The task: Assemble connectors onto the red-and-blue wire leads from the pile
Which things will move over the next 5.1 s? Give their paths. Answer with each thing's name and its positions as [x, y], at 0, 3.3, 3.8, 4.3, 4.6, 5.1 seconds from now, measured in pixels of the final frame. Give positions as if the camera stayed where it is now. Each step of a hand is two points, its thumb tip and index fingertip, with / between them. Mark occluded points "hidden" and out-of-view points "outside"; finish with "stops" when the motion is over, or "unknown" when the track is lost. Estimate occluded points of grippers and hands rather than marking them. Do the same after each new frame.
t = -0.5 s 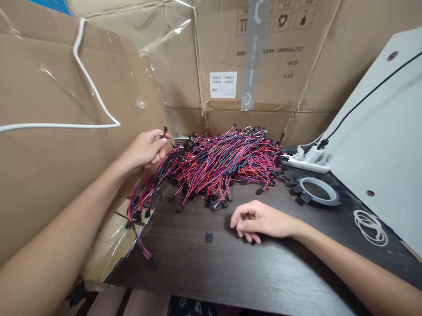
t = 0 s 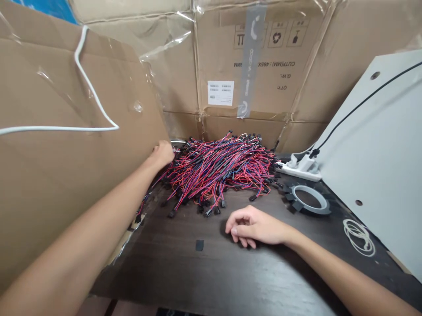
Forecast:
red, blue and orange wire harness with black connectors: hidden [271, 188] [256, 181] stops
left hand: [169, 153]/[167, 147] [257, 194]/[264, 194] [203, 186]/[205, 187] [201, 184]/[205, 176] [206, 187]/[209, 179] [202, 183]/[207, 177]
right hand: [231, 234]/[229, 235] [256, 179]/[250, 183] [278, 170]/[269, 180] [271, 172]/[269, 178] [275, 169]/[273, 177] [275, 169]/[273, 176]

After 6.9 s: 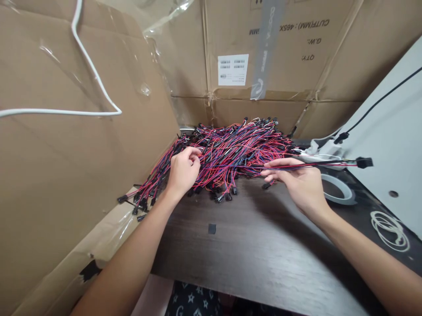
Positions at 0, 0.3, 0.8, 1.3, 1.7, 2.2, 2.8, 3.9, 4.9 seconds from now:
red, blue and orange wire harness with black connectors: [258, 167] [270, 164] [278, 166] [268, 172] [268, 175] [270, 171] [259, 183] [237, 179] [231, 181]
left hand: [197, 160]/[202, 155] [194, 159]/[200, 155] [200, 161]/[199, 153] [200, 169]/[204, 153] [203, 165]/[202, 147] [206, 167]/[205, 158] [218, 176]/[218, 162] [170, 148]/[172, 158] [171, 163]/[176, 164]
right hand: [271, 170]/[271, 166] [284, 159]/[284, 162] [289, 156]/[288, 168] [269, 169]/[268, 166] [269, 172]/[266, 166] [288, 152]/[276, 150] [276, 175]/[249, 170] [262, 183]/[245, 185] [257, 188]/[243, 195]

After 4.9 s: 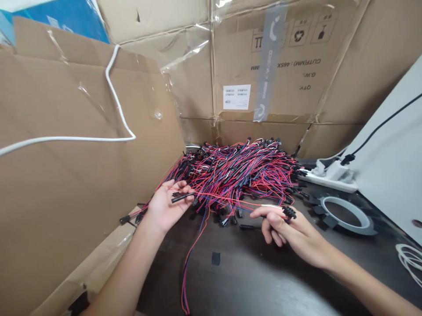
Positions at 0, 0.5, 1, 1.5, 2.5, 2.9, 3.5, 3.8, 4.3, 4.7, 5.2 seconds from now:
red, blue and orange wire harness with black connectors: [237, 204] [247, 208] [249, 207] [249, 204] [244, 209] [246, 214] [243, 219] [239, 212] [334, 251] [300, 259] [294, 252]
red-and-blue wire lead with black connectors: [205, 219] [205, 219] [205, 219] [205, 219] [205, 219] [205, 219] [205, 219] [205, 219] [208, 221] [214, 203] [222, 178]
left hand: [178, 182]/[183, 184] [188, 189]/[190, 188] [191, 188]/[192, 186] [177, 206]/[186, 182] [188, 187]/[183, 196] [168, 184]/[173, 198] [178, 212]/[175, 216] [169, 247]/[176, 247] [208, 206]/[217, 210] [226, 200]/[224, 203] [220, 145]/[221, 147]
right hand: [266, 214]/[250, 219] [267, 211]/[254, 216] [268, 208]/[253, 215] [266, 210]/[252, 217] [262, 217]/[249, 222] [265, 219]/[252, 223] [264, 221]/[252, 229] [277, 206]/[265, 213] [292, 183]/[313, 211] [284, 180]/[303, 204] [280, 178]/[297, 202]

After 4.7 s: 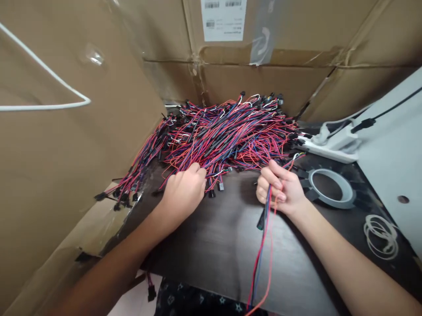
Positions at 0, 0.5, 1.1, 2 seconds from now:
red, blue and orange wire harness with black connectors: [262, 241] [258, 236] [252, 229] [213, 216]
red-and-blue wire lead with black connectors: [166, 207] [162, 185] hidden hidden
left hand: [203, 179]/[202, 180] [170, 125]/[177, 125] [221, 115]/[217, 98] [165, 226]/[167, 208]
right hand: [267, 161]/[281, 188] [264, 157]/[276, 186] [265, 157]/[270, 181] [252, 222]/[244, 234]

